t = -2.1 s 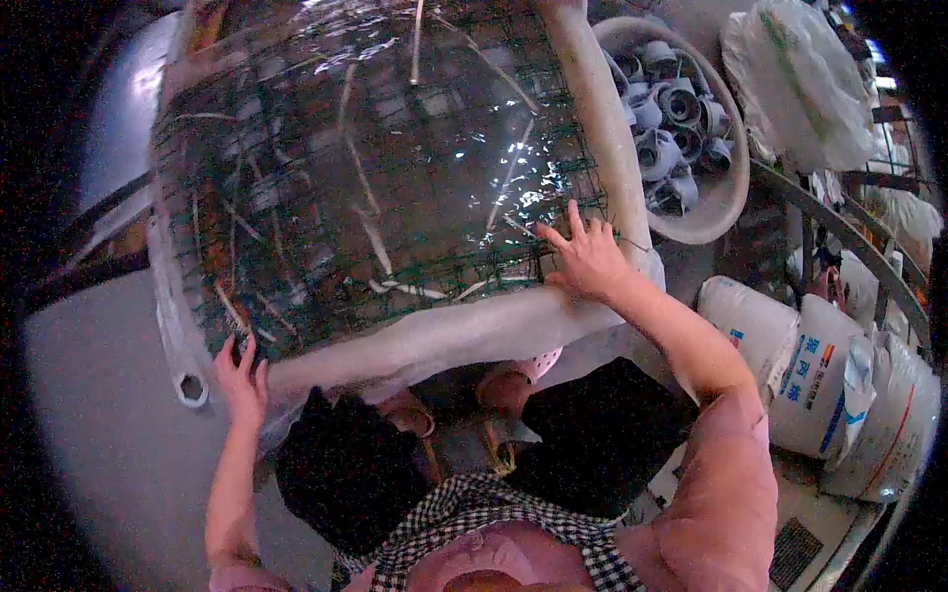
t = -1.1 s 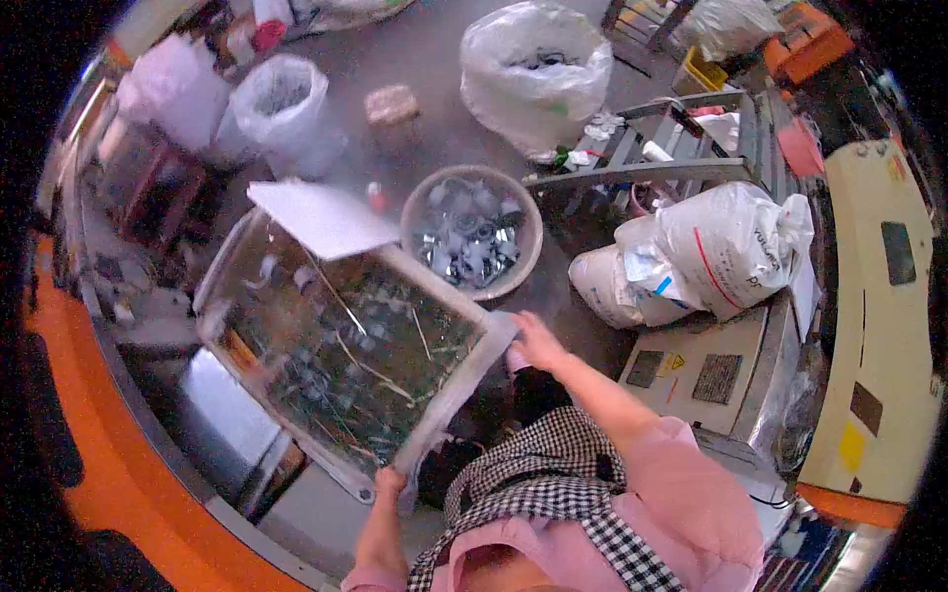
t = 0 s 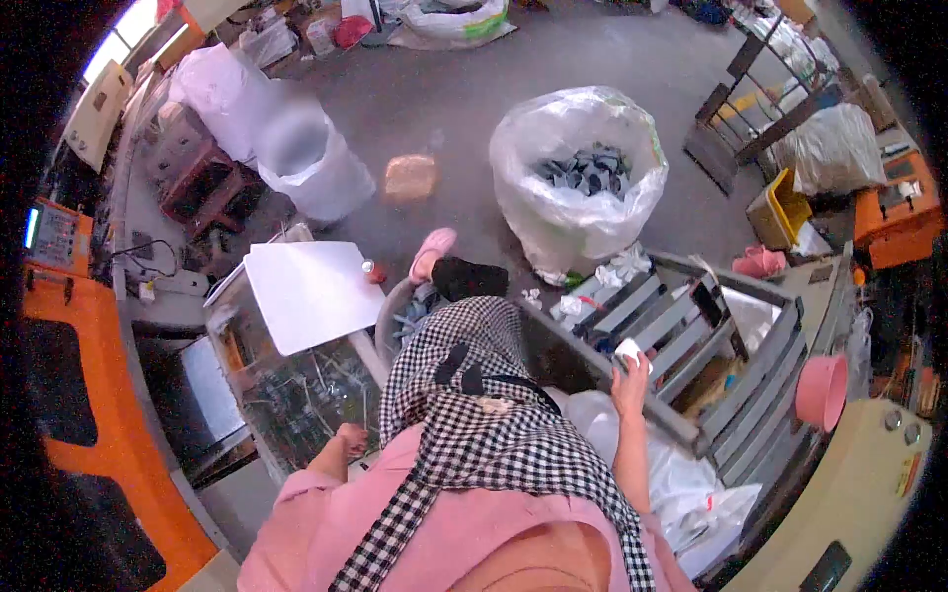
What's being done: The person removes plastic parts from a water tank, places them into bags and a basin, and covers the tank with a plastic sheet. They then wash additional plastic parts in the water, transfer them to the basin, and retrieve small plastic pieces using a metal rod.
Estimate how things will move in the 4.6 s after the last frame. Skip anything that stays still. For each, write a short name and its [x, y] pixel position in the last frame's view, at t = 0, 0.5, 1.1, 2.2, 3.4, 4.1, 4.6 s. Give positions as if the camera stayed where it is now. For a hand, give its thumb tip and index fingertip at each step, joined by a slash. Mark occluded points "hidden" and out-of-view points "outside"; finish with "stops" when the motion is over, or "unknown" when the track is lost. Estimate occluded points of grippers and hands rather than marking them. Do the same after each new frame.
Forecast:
left hand: [360, 449]/[360, 442] [377, 249]/[372, 257] [355, 140]/[357, 145] [274, 104]/[275, 109] [238, 145]/[243, 148] [232, 206]/[236, 209] [274, 247]/[281, 252]
right hand: [617, 371]/[628, 356] [528, 160]/[531, 153] [513, 39]/[514, 38] [262, 56]/[257, 58] [184, 191]/[184, 196] [195, 250]/[196, 262] [272, 313]/[274, 328]

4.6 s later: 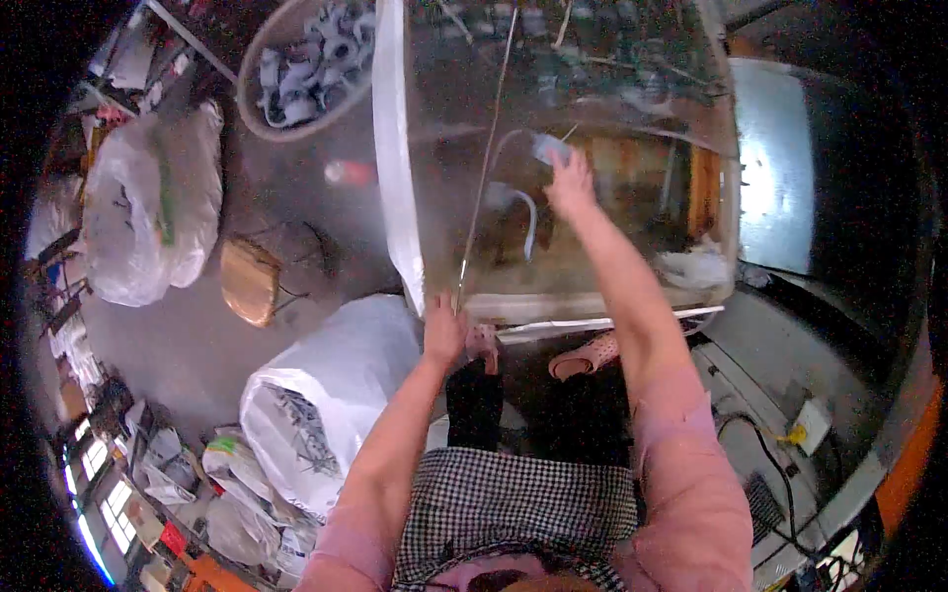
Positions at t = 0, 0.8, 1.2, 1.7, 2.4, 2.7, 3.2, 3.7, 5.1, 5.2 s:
long metal rod: [486, 163] [471, 186] [559, 248] [576, 216] [523, 187] [553, 217] [566, 159] [535, 122] [508, 248] [503, 263]
gray plastic spout with handle: [504, 198] [504, 198] [514, 197] [586, 219] [606, 210] [611, 214] [615, 207] [617, 199] stops
gray plastic spout with handle: [550, 149] [508, 168] [563, 192] [627, 215] [654, 208] [659, 218] [653, 216] [657, 211] stops
left hand: [462, 313]/[449, 291] [465, 322]/[461, 317] [463, 388]/[458, 381] [524, 297]/[518, 291] [506, 271]/[499, 267] [498, 313]/[492, 305] [538, 230]/[530, 226] [538, 179]/[530, 178] [458, 399]/[451, 393] [457, 418]/[449, 410]
right hand: [550, 187]/[552, 146] [480, 211]/[481, 187] [526, 228]/[538, 195] [584, 234]/[607, 218] [616, 223]/[639, 208] [620, 226]/[641, 220] [610, 216]/[638, 208] [613, 211]/[643, 203] stops

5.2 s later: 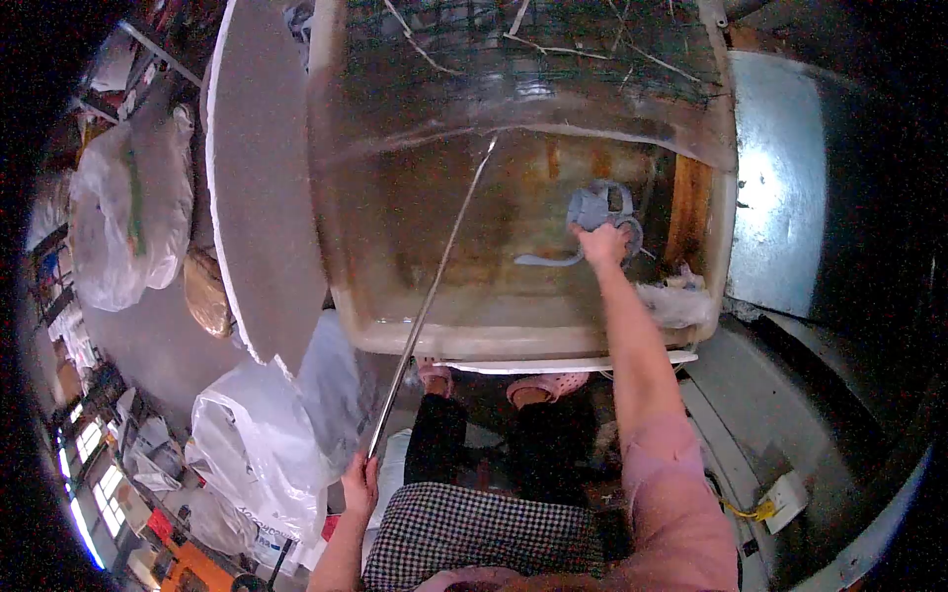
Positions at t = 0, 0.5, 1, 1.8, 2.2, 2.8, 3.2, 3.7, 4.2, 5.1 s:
long metal rod: [431, 296] [433, 212] [398, 308] [369, 261] [388, 180] [402, 201] [422, 303] [472, 264] [461, 170] [393, 187]
gray plastic spout with handle: [588, 209] [583, 217] [585, 219] [565, 217] [561, 212] [565, 196] [565, 211] [564, 224] [557, 215] [545, 206]
gray plastic spout with handle: [628, 235] [621, 241] [621, 242] [599, 236] [594, 229] [601, 218] [605, 233] [601, 242] [593, 233] [582, 223]
left hand: [374, 460]/[368, 450] [407, 304]/[403, 297] [360, 482]/[358, 478] [389, 408]/[387, 405] [415, 268]/[414, 271] [395, 310]/[388, 301] [362, 467]/[357, 456] [420, 390]/[417, 380] [437, 275]/[432, 271] [383, 319]/[378, 316]
right hand: [573, 229]/[608, 226] [564, 236]/[595, 243] [566, 243]/[599, 241] [549, 237]/[585, 240] [549, 232]/[582, 228] [552, 220]/[591, 204] [552, 232]/[593, 212] [551, 245]/[590, 227] [547, 238]/[583, 218] [532, 228]/[573, 211]

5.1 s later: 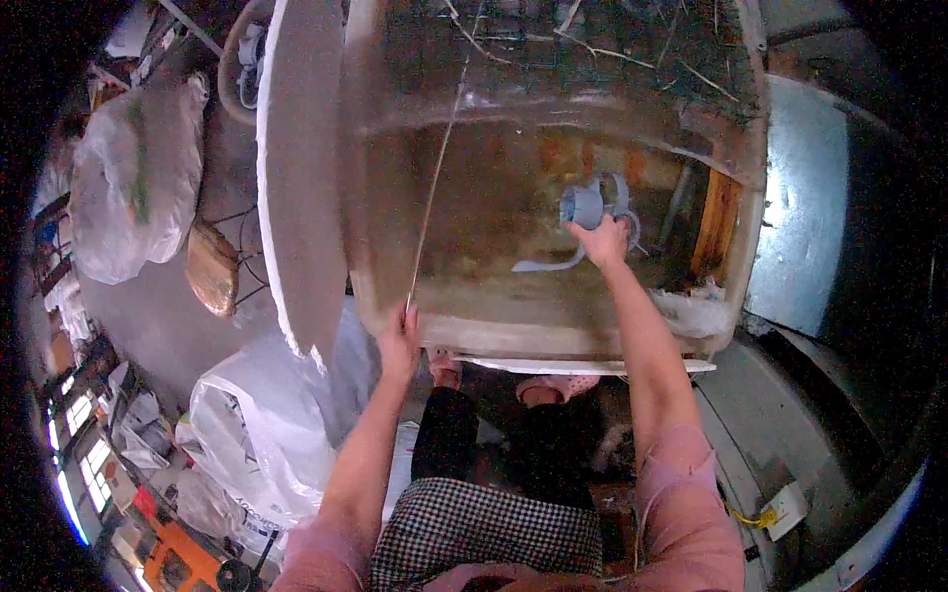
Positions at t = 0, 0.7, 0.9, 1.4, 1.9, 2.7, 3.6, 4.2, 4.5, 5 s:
long metal rod: [437, 170] [428, 235] stops
gray plastic spout with handle: [582, 206] [569, 222] [558, 225] [532, 240] [523, 233] [546, 168] hidden hidden hidden hidden
gray plastic spout with handle: [627, 228] [605, 243] [586, 262] [623, 259] [623, 259] [642, 251] [614, 244] [594, 230] stops
thin gray plastic sprue: hidden hidden hidden [656, 269] [656, 269] hidden [667, 234] [633, 212] [622, 214] [635, 215]
left hand: [412, 309]/[406, 305] [479, 309]/[472, 276] [538, 267]/[541, 245] [512, 267]/[508, 271] [512, 281]/[513, 271] [516, 197]/[515, 202] [589, 283]/[582, 278] [574, 285]/[568, 278] [557, 284]/[551, 277] [551, 284]/[546, 273]
right hand: [568, 227]/[608, 214] [555, 234]/[583, 243] [558, 240]/[580, 244] [548, 258]/[561, 229] [527, 252]/[530, 233] [624, 259]/[641, 231] [604, 258]/[610, 235] [586, 252]/[589, 228] [590, 262]/[587, 230] [594, 244]/[608, 212]

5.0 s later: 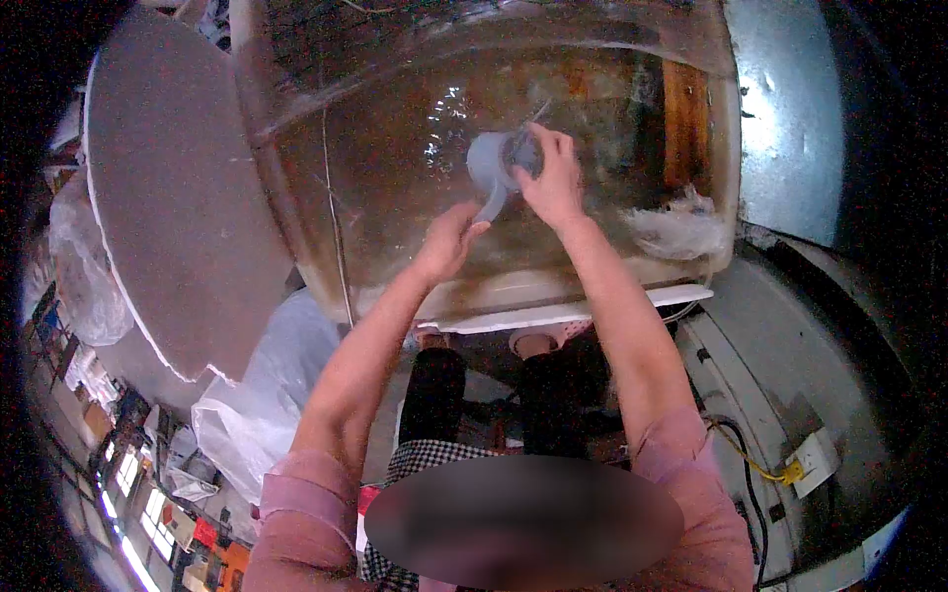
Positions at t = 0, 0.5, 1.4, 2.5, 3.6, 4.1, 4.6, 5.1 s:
long metal rod: [332, 207] [332, 207] [332, 207] [442, 308] [377, 122] [294, 278] [297, 256] [284, 164]
gray plastic spout with handle: [499, 160] [487, 136] hidden hidden hidden hidden hidden hidden
thin gray plastic sprue: [533, 120] [555, 143] [553, 202] hidden [392, 268] stops
left hand: [486, 227]/[481, 216] [477, 185]/[470, 185] [339, 288]/[319, 277] [366, 451]/[354, 428] [377, 273]/[370, 259] [360, 432]/[352, 415] [356, 404]/[349, 390] [331, 297]/[323, 287]
right hand: [527, 170]/[535, 130] [574, 163]/[574, 163] [543, 223]/[567, 212] [636, 336]/[648, 321] [630, 306]/[644, 272] [631, 314]/[639, 266] [585, 270]/[579, 201] [572, 219]/[574, 157]

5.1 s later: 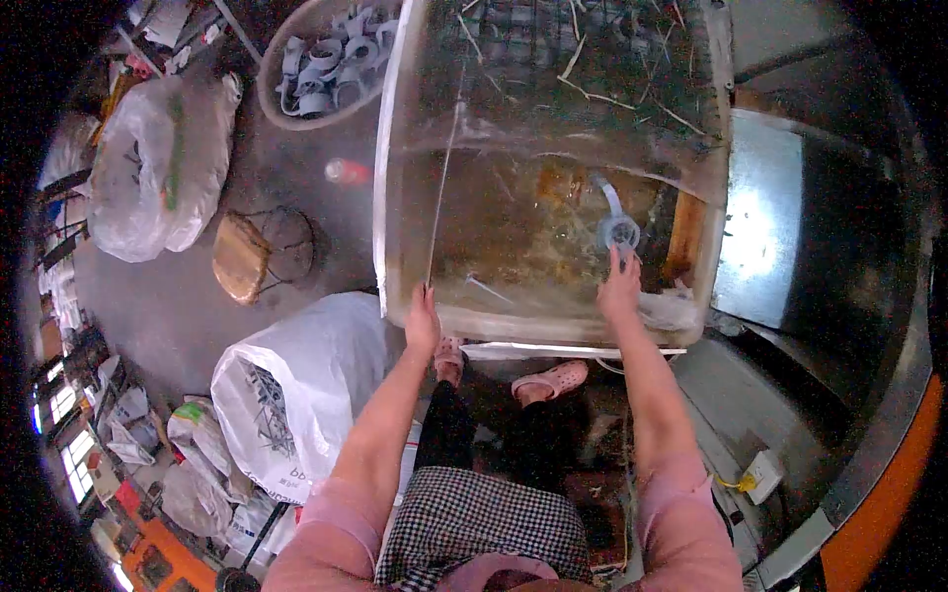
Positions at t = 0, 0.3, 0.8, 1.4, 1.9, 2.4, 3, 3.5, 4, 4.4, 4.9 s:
long metal rod: [443, 185] [445, 185] [443, 147] [443, 148] [429, 226] [458, 226] stops
gray plastic spout with handle: [619, 234] [619, 234] [619, 234] [619, 234] [593, 228] [587, 234] [576, 244] [581, 249] [613, 251] [593, 221] hidden
thin gray plastic sprue: [502, 184] [502, 184] [502, 184] [502, 184] [502, 184] [502, 184] [502, 184] [502, 184] [502, 184] [505, 219] [486, 271]
left hand: [432, 292]/[424, 284] [435, 284]/[428, 274] [444, 216]/[434, 210] [439, 225]/[432, 218] [421, 339]/[412, 336] [548, 254]/[568, 224] [568, 268]/[580, 247] [571, 283]/[582, 257] [522, 205]/[496, 201] [484, 231]/[487, 218] [473, 281]/[472, 277]
right hand: [605, 285]/[617, 245] [601, 276]/[616, 242] [602, 279]/[616, 251] [605, 273]/[619, 244] [581, 246]/[614, 231] [589, 262]/[581, 235] [589, 248]/[599, 234] [588, 265]/[603, 242] [616, 266]/[615, 259] [592, 228]/[588, 227] [555, 156]/[553, 154]

